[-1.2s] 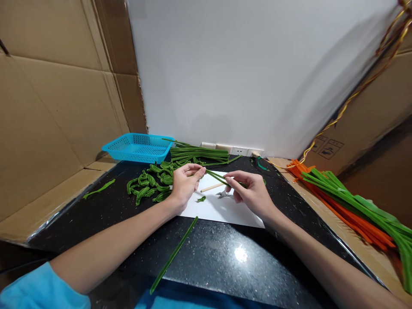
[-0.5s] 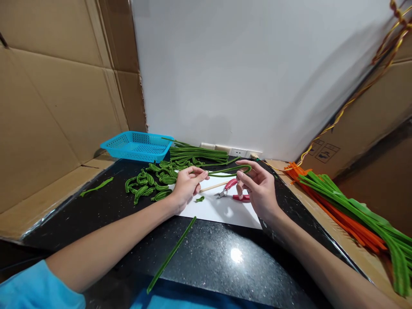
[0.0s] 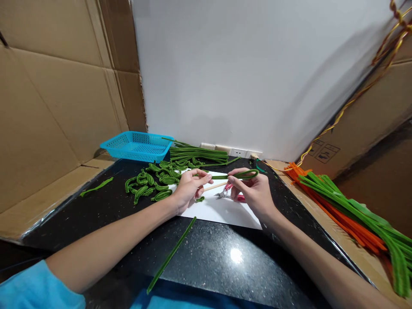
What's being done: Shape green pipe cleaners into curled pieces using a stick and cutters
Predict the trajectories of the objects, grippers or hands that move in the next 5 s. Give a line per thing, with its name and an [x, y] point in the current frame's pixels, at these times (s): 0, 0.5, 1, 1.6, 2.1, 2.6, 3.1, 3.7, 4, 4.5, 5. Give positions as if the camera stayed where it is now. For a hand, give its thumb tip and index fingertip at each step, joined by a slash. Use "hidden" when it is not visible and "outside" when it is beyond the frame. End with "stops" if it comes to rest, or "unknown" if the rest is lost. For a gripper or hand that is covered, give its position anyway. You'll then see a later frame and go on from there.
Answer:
green pipe cleaner: [225, 177] [223, 172] [223, 173] [222, 174] [221, 174] [221, 175] [220, 177] [222, 180] [223, 181] [222, 185] [221, 186]
left hand: [214, 174]/[207, 177] [210, 170]/[203, 174] [209, 171]/[203, 174] [208, 170]/[202, 174] [206, 171]/[201, 174] [207, 171]/[201, 175] [205, 173]/[200, 175] [207, 175]/[201, 177] [209, 176]/[203, 177] [210, 179]/[205, 179] [210, 179]/[206, 180]
right hand: [229, 177]/[229, 177] [238, 170]/[239, 172] [242, 168]/[241, 166] [239, 170]/[239, 171] [239, 171]/[238, 174] [239, 170]/[238, 173] [237, 172]/[236, 177] [238, 171]/[237, 180] [235, 172]/[235, 183] [230, 177]/[231, 188] [227, 180]/[230, 191]

